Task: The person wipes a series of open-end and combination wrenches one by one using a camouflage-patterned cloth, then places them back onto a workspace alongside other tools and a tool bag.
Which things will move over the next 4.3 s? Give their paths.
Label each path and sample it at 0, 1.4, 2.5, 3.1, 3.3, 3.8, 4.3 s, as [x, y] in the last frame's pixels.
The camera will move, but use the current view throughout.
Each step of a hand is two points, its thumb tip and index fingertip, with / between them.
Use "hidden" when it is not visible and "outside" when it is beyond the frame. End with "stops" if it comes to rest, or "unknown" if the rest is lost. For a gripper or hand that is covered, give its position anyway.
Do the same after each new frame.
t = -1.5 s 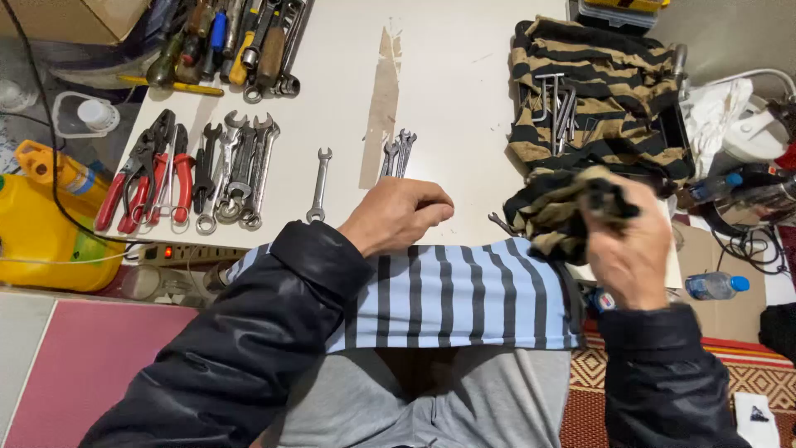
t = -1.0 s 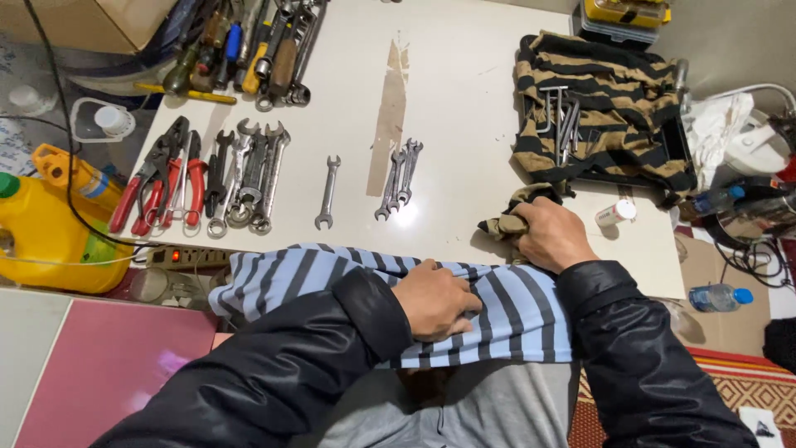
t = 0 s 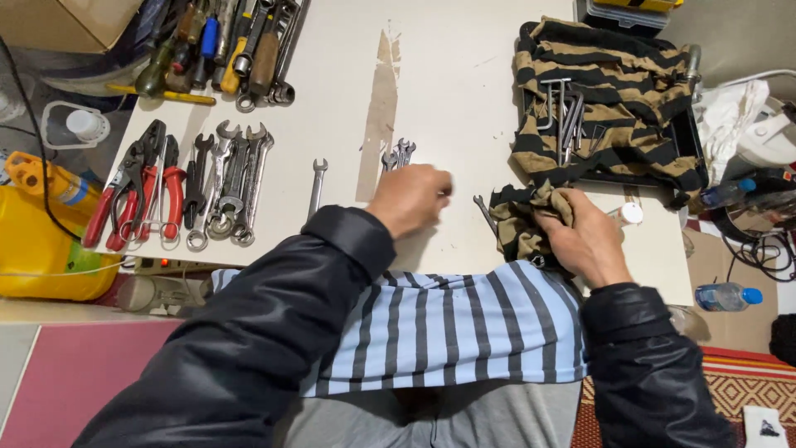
tan and black camouflage wiping cloth: [530, 219] [545, 208] [481, 172] [489, 180] [493, 181] [497, 171] [515, 171]
small dark open-end wrench: [486, 217] [473, 186] hidden [470, 96] [470, 97] [470, 101] [463, 101]
left hand: [442, 202]/[446, 194] [456, 210]/[447, 213] [446, 196]/[463, 213] [454, 180]/[469, 189] [464, 188]/[480, 202] [460, 182]/[476, 195] [462, 180]/[475, 194]
right hand: [538, 222]/[552, 199] [563, 203]/[568, 192] [471, 189]/[473, 165] [498, 173]/[495, 156] [495, 172]/[503, 149] [475, 181]/[478, 168] [529, 153]/[525, 144]

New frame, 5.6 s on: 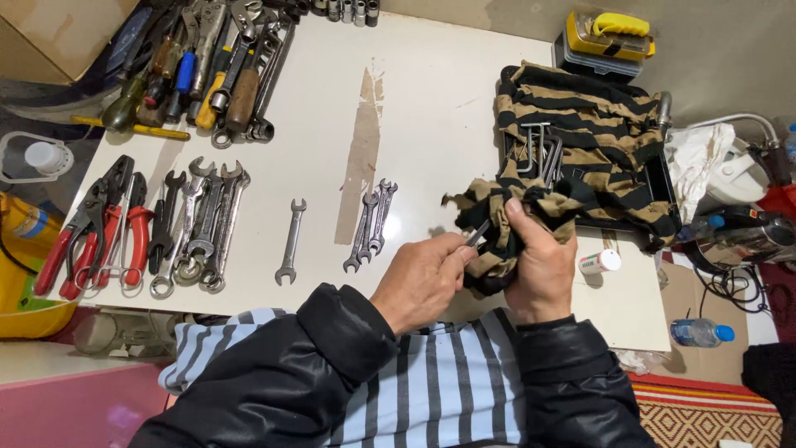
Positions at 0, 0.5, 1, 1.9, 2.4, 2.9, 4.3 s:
tan and black camouflage wiping cloth: [504, 227] [502, 230] [521, 236] [508, 237] stops
left hand: [465, 248]/[471, 272] [464, 251]/[467, 277] [456, 246]/[467, 265] [451, 245]/[454, 258] [448, 251]/[444, 253] [459, 251]/[455, 257] [461, 231]/[464, 252]
right hand: [510, 206]/[522, 199] [496, 212]/[509, 206] [543, 208]/[552, 198] [496, 214]/[515, 199] [492, 213]/[505, 210] [511, 210]/[526, 204] [538, 208]/[529, 202]

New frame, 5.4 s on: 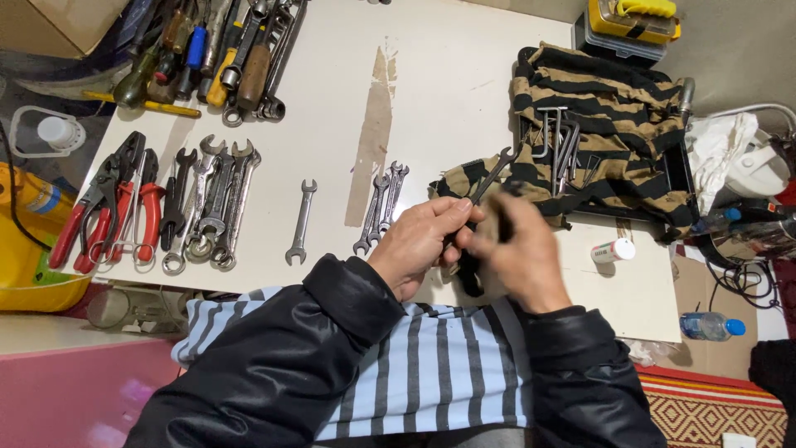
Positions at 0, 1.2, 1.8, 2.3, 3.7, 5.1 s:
tan and black camouflage wiping cloth: [475, 212] [470, 207] [469, 212] [469, 209] [477, 213] [447, 218]
small dark open-end wrench: [488, 183] [499, 204] [491, 220] [492, 219] [497, 220] [472, 197]
left hand: [463, 201]/[475, 215] [477, 231]/[494, 241] [480, 235]/[484, 259] [483, 233]/[483, 254] [486, 230]/[484, 248] [448, 214]/[452, 239]
right hand: [458, 246]/[490, 196] [526, 191]/[516, 202] [517, 199]/[514, 213] [520, 196]/[520, 208] [529, 194]/[523, 205] [477, 201]/[466, 214]

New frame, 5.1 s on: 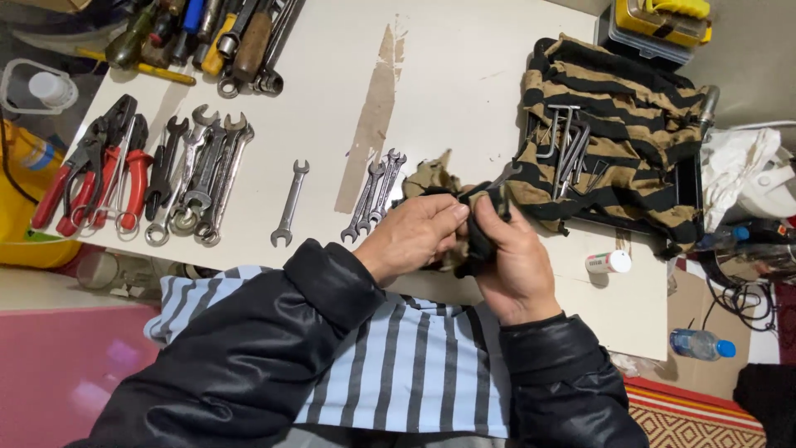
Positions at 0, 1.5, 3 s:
tan and black camouflage wiping cloth: [458, 212] [482, 208] [522, 185]
small dark open-end wrench: [485, 192] hidden [498, 213]
left hand: [459, 207]/[461, 233] [478, 214]/[476, 239] [484, 211]/[489, 231]
right hand: [491, 197]/[478, 209] [518, 197]/[509, 206] [525, 192]/[532, 180]

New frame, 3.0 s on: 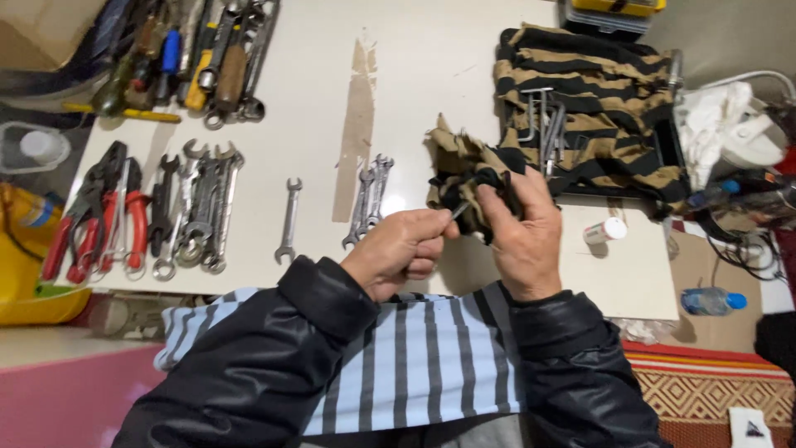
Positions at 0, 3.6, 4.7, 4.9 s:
tan and black camouflage wiping cloth: [475, 182] [474, 165] [474, 211] [460, 209]
left hand: [444, 213]/[452, 231] [473, 196]/[493, 219] [445, 224]/[454, 248] [441, 227]/[451, 249]
right hand: [479, 189]/[483, 175] [517, 185]/[507, 182] [522, 174]/[513, 177] [474, 194]/[479, 190]

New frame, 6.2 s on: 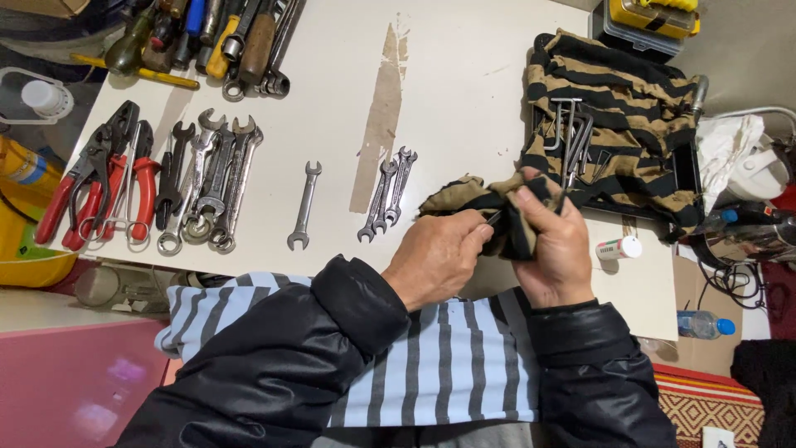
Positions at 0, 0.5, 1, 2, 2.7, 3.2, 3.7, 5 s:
tan and black camouflage wiping cloth: [495, 212] [491, 212] [492, 212] [503, 211] [506, 218] [488, 234] [487, 187] [520, 206]
small dark open-end wrench: [493, 219] hidden hidden [491, 209] [489, 205] [443, 176] hidden hidden
left hand: [483, 224]/[486, 240] [484, 224]/[483, 242] [484, 224]/[486, 240] [476, 212]/[482, 222] [471, 209]/[473, 210] [460, 186]/[464, 193] [477, 216]/[478, 241] [458, 208]/[465, 227]
right hand: [525, 194]/[529, 177] [511, 196]/[517, 172] [511, 189]/[521, 170] [532, 188]/[538, 176] [530, 191]/[545, 177] [493, 209]/[503, 185] [509, 203]/[514, 172] [555, 192]/[551, 179]

